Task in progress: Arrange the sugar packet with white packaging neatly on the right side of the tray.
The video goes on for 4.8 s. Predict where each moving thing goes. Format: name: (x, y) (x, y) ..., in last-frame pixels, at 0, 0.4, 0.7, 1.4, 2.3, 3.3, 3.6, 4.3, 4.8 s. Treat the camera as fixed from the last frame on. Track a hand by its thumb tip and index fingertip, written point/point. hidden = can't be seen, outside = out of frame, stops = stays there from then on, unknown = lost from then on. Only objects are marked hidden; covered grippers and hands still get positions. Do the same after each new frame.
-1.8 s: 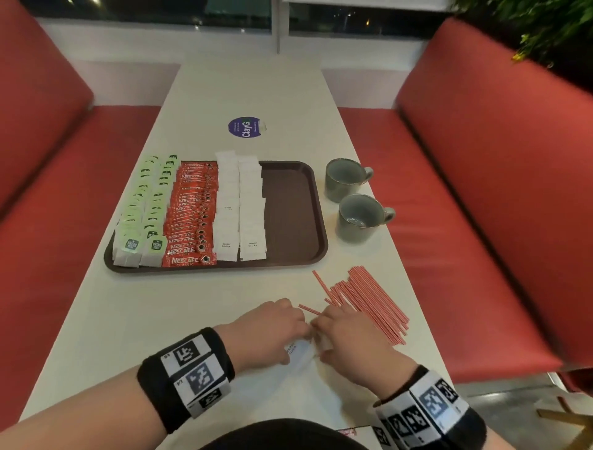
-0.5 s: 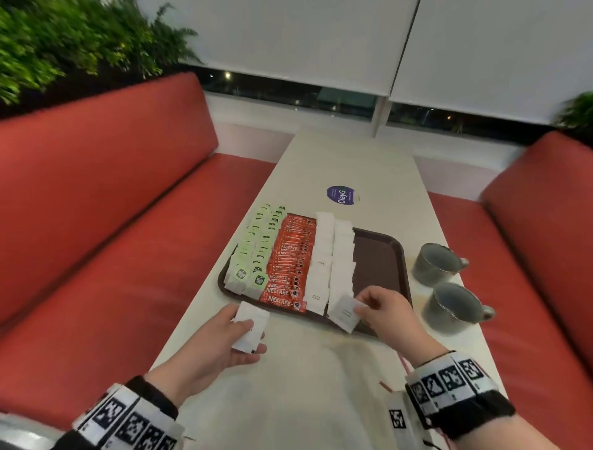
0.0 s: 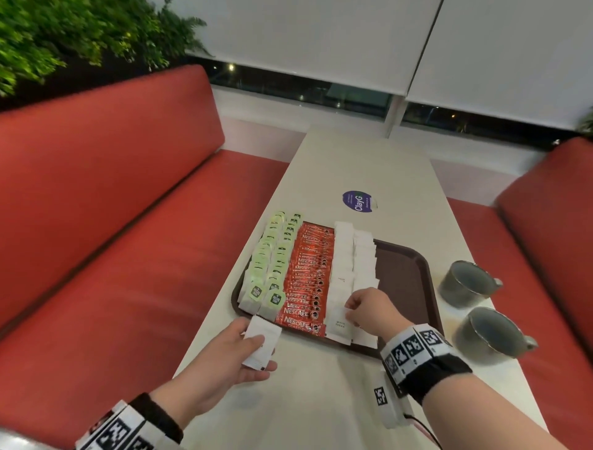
white sugar packet: (261, 342) (303, 328) (348, 327) (367, 330) stops
left hand: (259, 339)/(267, 330) (303, 324)/(310, 311) (347, 334)/(349, 325) (313, 331)/(314, 328) (291, 309)/(298, 311) (341, 325)/(350, 327) (331, 327)/(344, 326) (338, 321)/(349, 310) (355, 331)/(362, 317)
right hand: (351, 312)/(346, 311) (333, 310)/(337, 303) (360, 323)/(361, 323) (376, 321)/(375, 316) (321, 263)/(318, 269) (376, 266)/(378, 271) (377, 260)/(376, 263) (384, 312)/(381, 315) (396, 324)/(385, 318)

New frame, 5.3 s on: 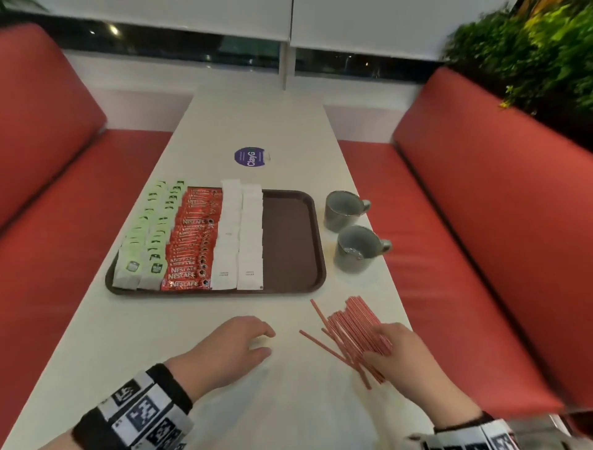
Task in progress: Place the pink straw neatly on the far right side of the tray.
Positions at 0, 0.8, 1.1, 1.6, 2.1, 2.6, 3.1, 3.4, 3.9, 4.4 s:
bunch of pink straws: (357, 336) (325, 339) (312, 335) (311, 334) (309, 340) (308, 348) (310, 356) (305, 332) (301, 261) (273, 275)
left hand: (273, 345)/(280, 330) (301, 359)/(306, 346) (291, 341)/(296, 315) (301, 335)/(298, 330) (284, 334)/(292, 326) (283, 340)/(289, 334) (285, 351)/(291, 340) (278, 326)/(292, 319) (281, 279)/(309, 291) (269, 270)/(287, 274)
right hand: (364, 354)/(366, 331) (338, 345)/(335, 331) (329, 334)/(323, 326) (325, 334)/(319, 324) (321, 343)/(313, 328) (322, 346)/(313, 335) (325, 353)/(315, 343) (320, 340)/(315, 337) (281, 259)/(286, 253) (251, 273)/(255, 266)

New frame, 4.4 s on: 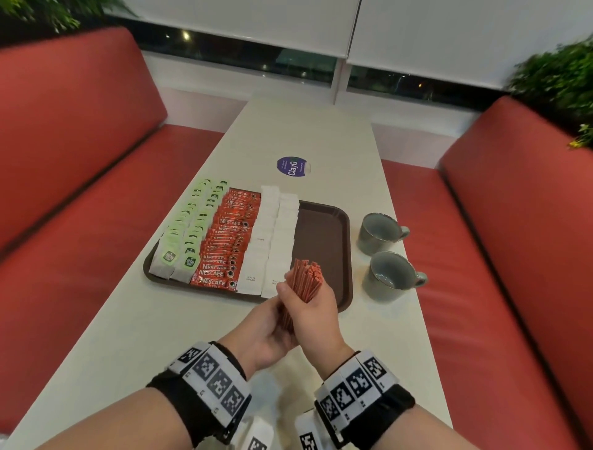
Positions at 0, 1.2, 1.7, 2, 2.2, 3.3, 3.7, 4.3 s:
bunch of pink straws: (300, 289) (319, 225) (316, 227) (311, 224) (319, 232) (317, 226) (320, 226) (322, 228)
left hand: (296, 283)/(314, 291) (251, 221)/(259, 227) (282, 216)/(288, 219) (307, 200)/(319, 209) (319, 214)/(319, 230) (315, 206)/(320, 221) (317, 204)/(325, 219) (317, 202)/(326, 217)
right hand: (279, 284)/(284, 278) (316, 226)/(318, 228) (319, 220)/(327, 224) (321, 220)/(325, 224) (330, 225)/(332, 231) (321, 249)/(327, 232) (332, 228)/(327, 233) (326, 225)/(323, 232)

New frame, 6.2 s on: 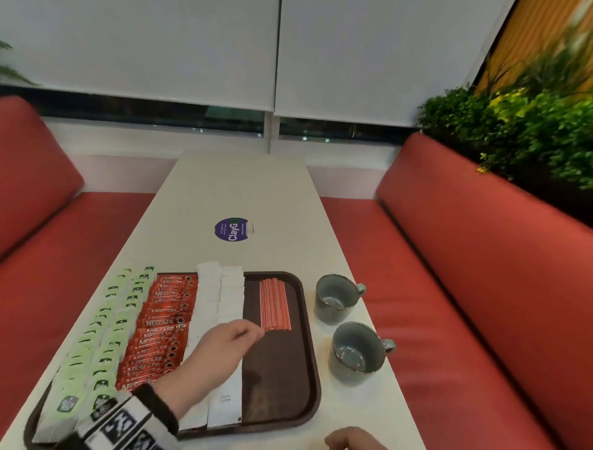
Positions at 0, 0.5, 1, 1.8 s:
gray ceramic mug: (357, 352) (357, 352) (357, 338) (353, 339)
left hand: (256, 329)/(268, 334) (333, 245)/(340, 266) (338, 249)/(349, 288) (248, 210)/(253, 222)

